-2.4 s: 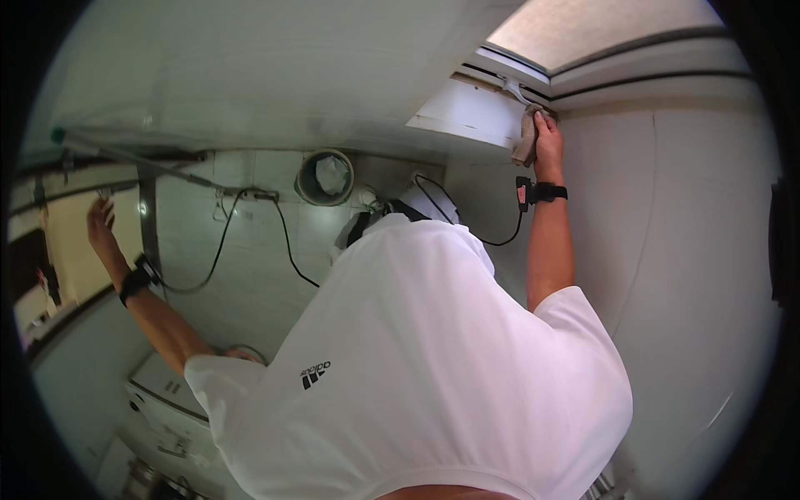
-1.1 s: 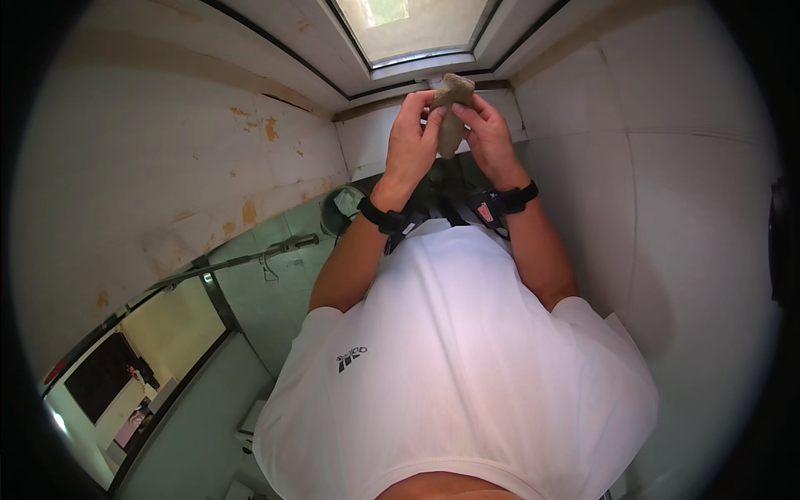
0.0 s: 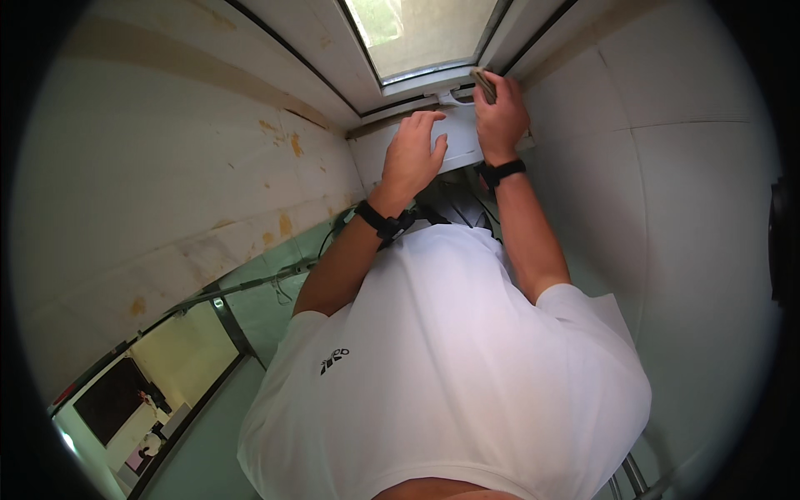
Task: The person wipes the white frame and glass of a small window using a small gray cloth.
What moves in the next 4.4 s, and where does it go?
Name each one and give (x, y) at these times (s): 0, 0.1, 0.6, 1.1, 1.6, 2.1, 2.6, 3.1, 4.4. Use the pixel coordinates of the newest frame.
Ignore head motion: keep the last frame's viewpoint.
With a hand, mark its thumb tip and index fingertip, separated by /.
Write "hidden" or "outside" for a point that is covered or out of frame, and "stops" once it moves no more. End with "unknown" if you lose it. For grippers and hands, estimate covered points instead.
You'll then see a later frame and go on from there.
small gray cloth: (484, 85) (475, 74) (442, 75) (449, 81) (453, 82) (426, 84) (393, 91) (399, 94) (404, 121)
left hand: (444, 136)/(442, 116) (441, 141)/(439, 122) (414, 141)/(415, 126) (404, 147)/(407, 136) (406, 151)/(413, 146) (403, 151)/(409, 146) (396, 141)/(403, 137) (396, 142)/(402, 138) (382, 138)/(390, 136)
right hand: (478, 84)/(487, 74) (470, 81)/(476, 69) (438, 81)/(441, 71) (443, 80)/(447, 72) (441, 81)/(447, 73) (419, 83)/(423, 76) (390, 90)/(392, 81) (392, 96)/(395, 90) (400, 104)/(406, 96)

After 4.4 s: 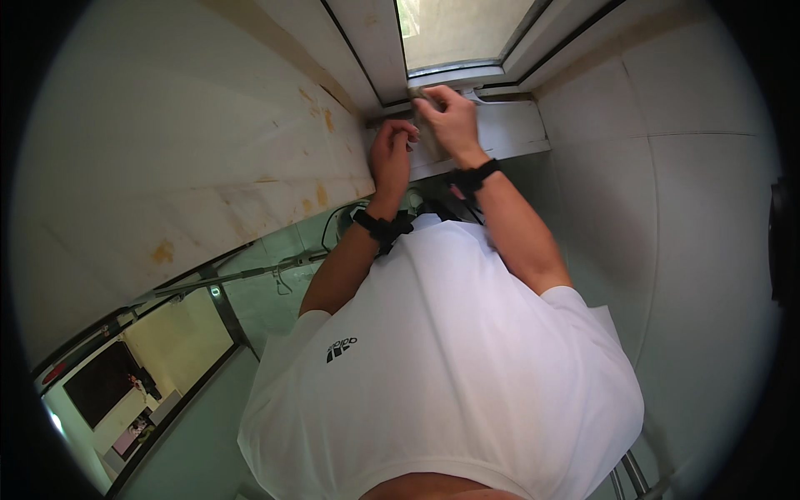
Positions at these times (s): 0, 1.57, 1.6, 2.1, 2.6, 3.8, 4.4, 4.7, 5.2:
small gray cloth: (426, 115) (427, 99) (430, 103) (433, 108) (440, 115) (420, 83) (472, 81) (431, 84) (437, 87)
left hand: (403, 131)/(411, 129) (403, 137)/(412, 140) (403, 137)/(412, 139) (402, 136)/(411, 139) (400, 140)/(409, 142) (406, 141)/(417, 143) stops
right hand: (424, 98)/(430, 90) (423, 95)/(423, 86) (426, 98)/(426, 90) (430, 101)/(433, 92) (437, 87)/(427, 88) (425, 103)/(417, 83) (477, 92)/(471, 71) (443, 101)/(435, 82) (447, 106)/(437, 83)

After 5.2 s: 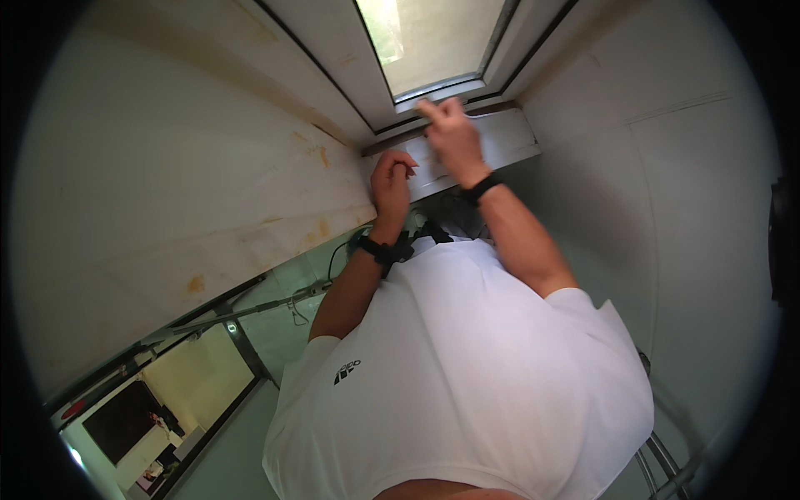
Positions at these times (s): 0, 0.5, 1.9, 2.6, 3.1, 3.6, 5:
small gray cloth: (422, 109) (453, 103) (437, 112) (434, 146) (439, 155) (453, 145) (439, 147)
left hand: (401, 165)/(409, 165) (400, 167)/(409, 166) (393, 161)/(401, 162) (403, 154)/(411, 148) (420, 160)/(415, 151) (454, 162)/(442, 138) (404, 131)/(428, 129)
right hand: (435, 126)/(422, 105) (459, 114)/(452, 93) (452, 94)/(461, 99) (442, 147)/(441, 130) (468, 136)/(454, 125) (470, 145)/(457, 131) (464, 137)/(454, 137)

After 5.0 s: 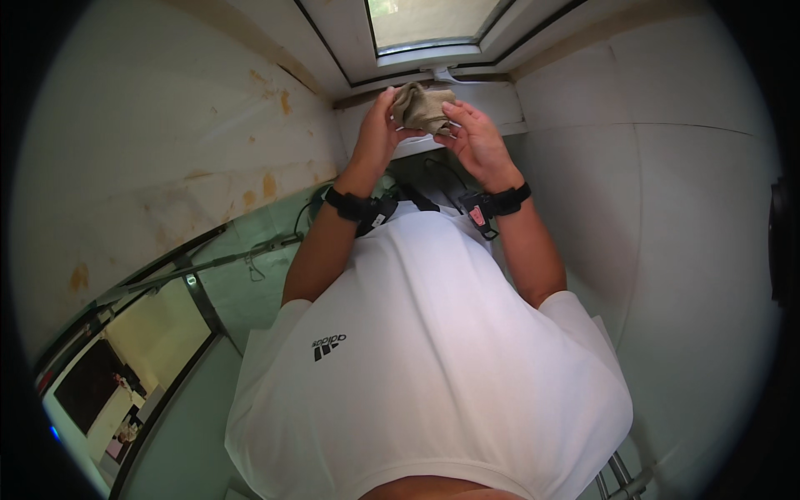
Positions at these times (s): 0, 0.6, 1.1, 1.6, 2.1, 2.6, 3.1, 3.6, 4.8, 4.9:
small gray cloth: (421, 109) (425, 106) (424, 107) (426, 100) (426, 101) (435, 109) (439, 99) (462, 97) (432, 100) (432, 100)
left hand: (385, 87)/(412, 88) (391, 104)/(421, 91) (384, 103)/(420, 82) (395, 91)/(427, 77) (395, 90)/(420, 76) (419, 103)/(429, 91) (427, 96)/(409, 84) (436, 126)/(445, 111) (428, 120)/(422, 106) (424, 116)/(420, 103)
right hand: (450, 102)/(439, 101) (457, 112)/(463, 96) (466, 107)/(455, 103) (456, 112)/(472, 91) (468, 104)/(471, 99) (456, 103)/(452, 99) (449, 95)/(463, 93) (462, 98)/(474, 84) (435, 111)/(438, 92) (434, 111)/(436, 95)

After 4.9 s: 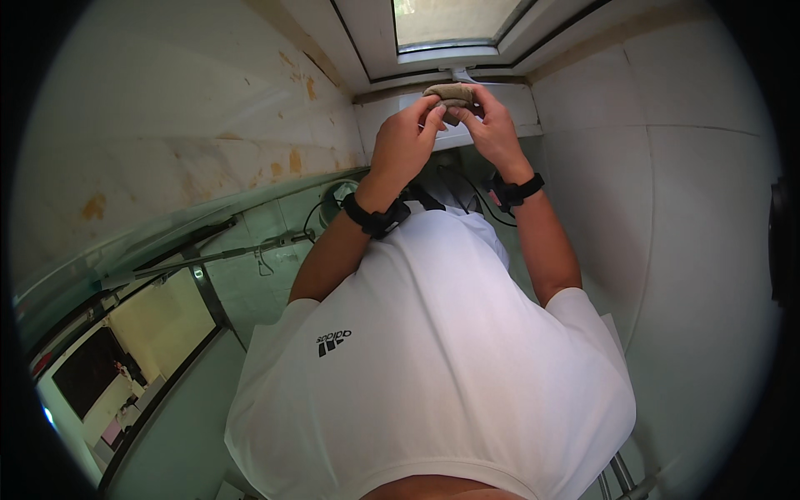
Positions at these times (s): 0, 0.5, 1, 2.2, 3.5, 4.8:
small gray cloth: (450, 97) (454, 105) (456, 108) (511, 66) (495, 57) (492, 42)
left hand: (442, 112)/(438, 100) (450, 105)/(441, 78) (457, 103)/(447, 89) (411, 100)/(423, 115) (393, 93)/(408, 110) (492, 100)/(489, 90)
right hand: (452, 109)/(454, 93) (472, 96)/(452, 94) (454, 116)/(451, 101) (500, 59)/(513, 66) (497, 64)/(504, 47) (502, 53)/(497, 42)

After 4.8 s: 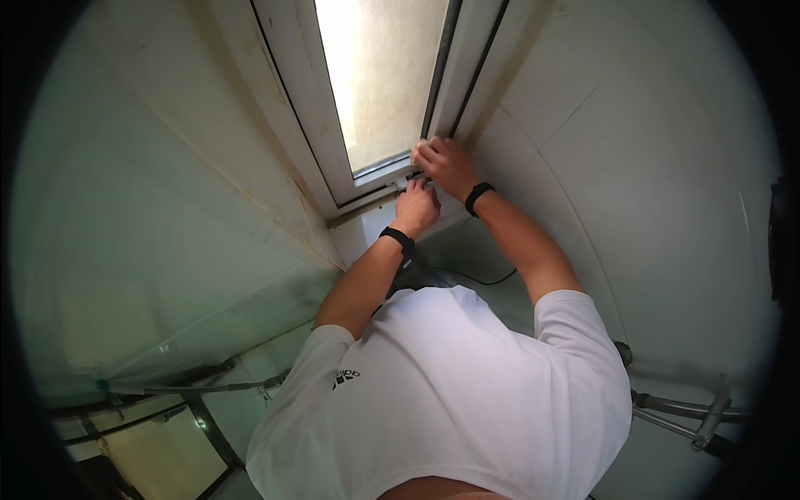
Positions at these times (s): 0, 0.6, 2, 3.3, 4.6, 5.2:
small gray cloth: (419, 155) outside hidden outside (385, 154) (358, 166)
left hand: (435, 203)/(430, 196) (432, 203)/(426, 199) (394, 37)/(396, 9) (236, 17)/(259, 0) (331, 152)/(349, 154) (325, 151)/(337, 156)
right hand: (428, 161)/(422, 154) outside unknown

